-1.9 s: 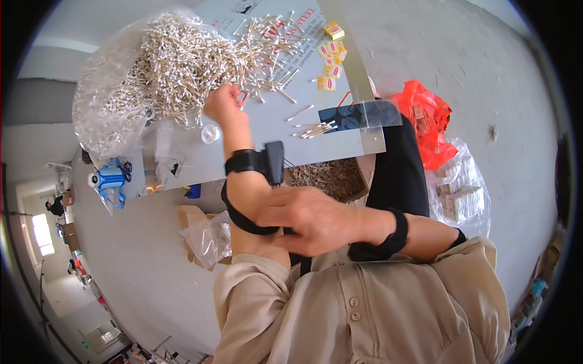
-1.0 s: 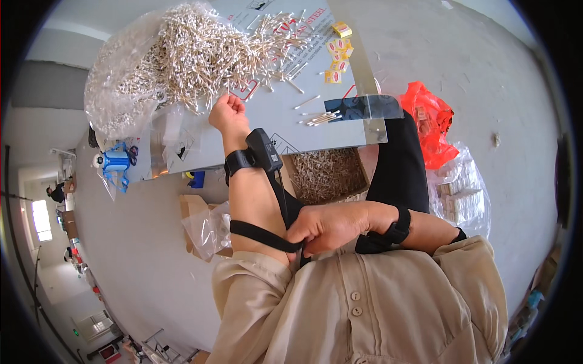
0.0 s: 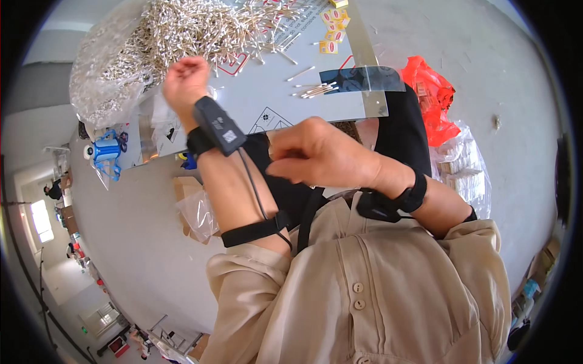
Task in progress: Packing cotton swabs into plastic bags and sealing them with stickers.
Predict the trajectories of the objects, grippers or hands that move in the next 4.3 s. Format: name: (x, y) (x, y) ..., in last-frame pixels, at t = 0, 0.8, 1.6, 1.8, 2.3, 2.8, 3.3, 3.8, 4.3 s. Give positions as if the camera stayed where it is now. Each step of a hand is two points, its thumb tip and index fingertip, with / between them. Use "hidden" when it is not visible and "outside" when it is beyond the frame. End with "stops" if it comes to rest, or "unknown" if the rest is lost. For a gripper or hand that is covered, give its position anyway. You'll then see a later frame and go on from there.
left hand: (179, 62)/(174, 68) (123, 66)/(120, 72) (150, 43)/(145, 50) (166, 42)/(162, 47) (310, 56)/(315, 64) (429, 192)/(449, 181) (465, 189)/(478, 190) (483, 158)/(486, 156) (466, 173)/(472, 167)
right hand: (273, 179)/(288, 180) (287, 216)/(297, 217) (278, 208)/(275, 210) (271, 212)/(259, 215) (371, 29)/(367, 27) (390, 5)/(386, 3) (364, 31)/(362, 31) (342, 70)/(343, 68) (343, 45)/(343, 46)

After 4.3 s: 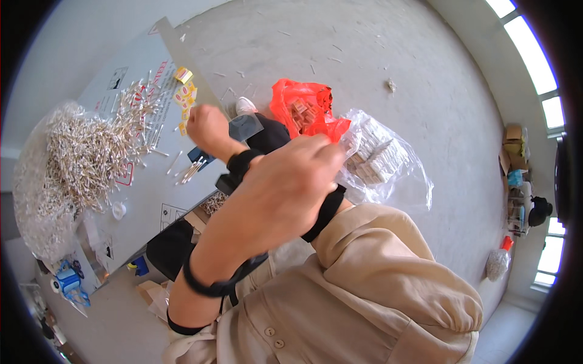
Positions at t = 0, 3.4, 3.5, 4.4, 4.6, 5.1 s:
left hand: (318, 185)/(320, 176) (307, 199)/(311, 174) (275, 189)/(279, 184) (184, 179)/(180, 169) (177, 190)/(170, 174) (208, 189)/(185, 167)
right hand: (191, 121)/(192, 122) outside unknown

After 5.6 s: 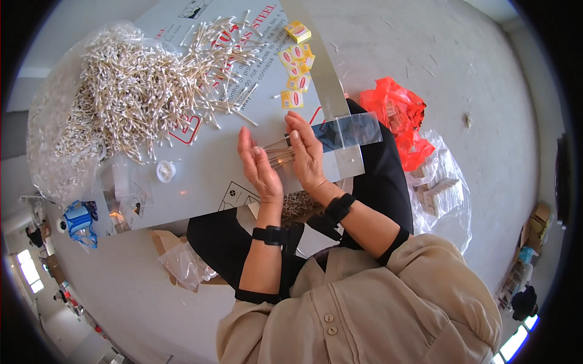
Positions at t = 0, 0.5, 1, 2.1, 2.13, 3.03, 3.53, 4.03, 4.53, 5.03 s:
small bunch of cotton swabs: (279, 153) (278, 149) (279, 148) (282, 150) (282, 150) (282, 150) (281, 148) (280, 146) (283, 145) (288, 142)
left hand: (254, 146)/(242, 128) (253, 146)/(242, 130) (272, 160)/(262, 138) (274, 159)/(267, 139) (275, 158)/(266, 137) (267, 128)/(264, 128) (263, 130)/(262, 126) (258, 116)/(259, 113) (266, 138)/(266, 135) (277, 133)/(278, 132)
right hand: (292, 132)/(288, 118) (298, 128)/(292, 115) (302, 158)/(297, 144) (304, 160)/(302, 151) (303, 156)/(301, 145) (299, 143)/(298, 125) (297, 143)/(296, 125) (298, 142)/(298, 125) (303, 138)/(300, 124) (303, 138)/(300, 124)

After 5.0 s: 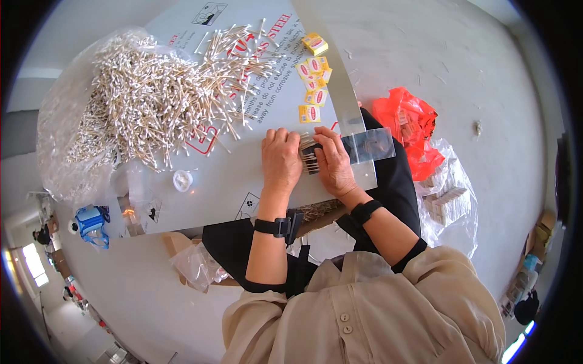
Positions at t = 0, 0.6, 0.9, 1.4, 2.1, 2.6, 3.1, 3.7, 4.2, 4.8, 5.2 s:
left hand: (293, 146)/(295, 145) (247, 117)/(250, 111) (275, 125)/(275, 120) (252, 150)/(253, 146) (275, 129)/(277, 126) (280, 135)/(275, 117) (298, 136)/(271, 112) (302, 149)/(280, 126) (294, 135)/(296, 124) (316, 172)/(297, 139) (274, 144)/(260, 125)

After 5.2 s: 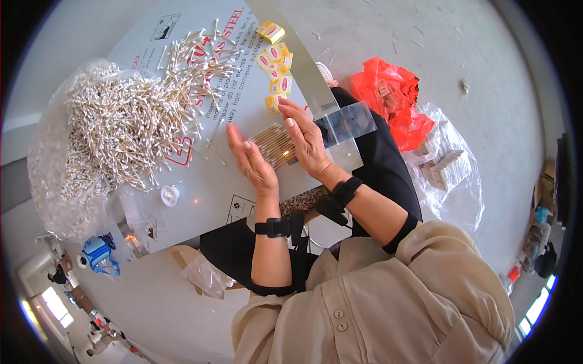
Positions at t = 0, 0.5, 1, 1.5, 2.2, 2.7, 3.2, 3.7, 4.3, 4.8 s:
left hand: (246, 142)/(231, 126) (237, 142)/(236, 120) (289, 153)/(260, 125) (295, 162)/(266, 132) (300, 162)/(272, 133) (301, 162)/(273, 134) unknown
right hand: (288, 120)/(279, 107) (289, 121)/(281, 111) (309, 117)/(296, 112) (311, 139)/(307, 134) (307, 148)/(303, 144) (305, 146)/(300, 137) (303, 144)/(299, 139) (302, 143)/(301, 141) (300, 141)/(295, 131) (300, 142)/(295, 133)

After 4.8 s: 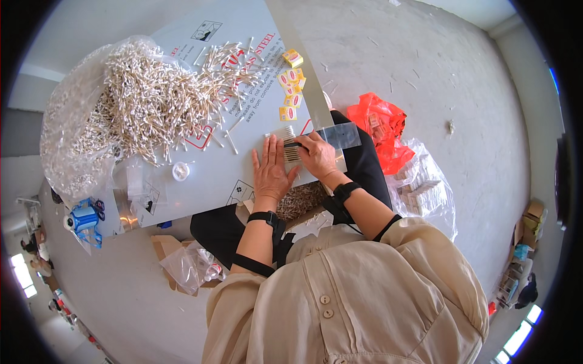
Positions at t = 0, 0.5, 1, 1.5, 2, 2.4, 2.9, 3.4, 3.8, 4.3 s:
small bunch of cotton swabs: (286, 149) (287, 150) (287, 156) (291, 156) (293, 151) (294, 147) (306, 143) stops
right hand: (299, 148)/(297, 141) (297, 138)/(293, 135) (297, 144)/(295, 144) (301, 130)/(301, 129) (315, 139)/(312, 131) (312, 138)/(308, 130) (319, 131)/(314, 122) (321, 126)/(316, 118) (323, 148)/(317, 133) (320, 152)/(316, 134)

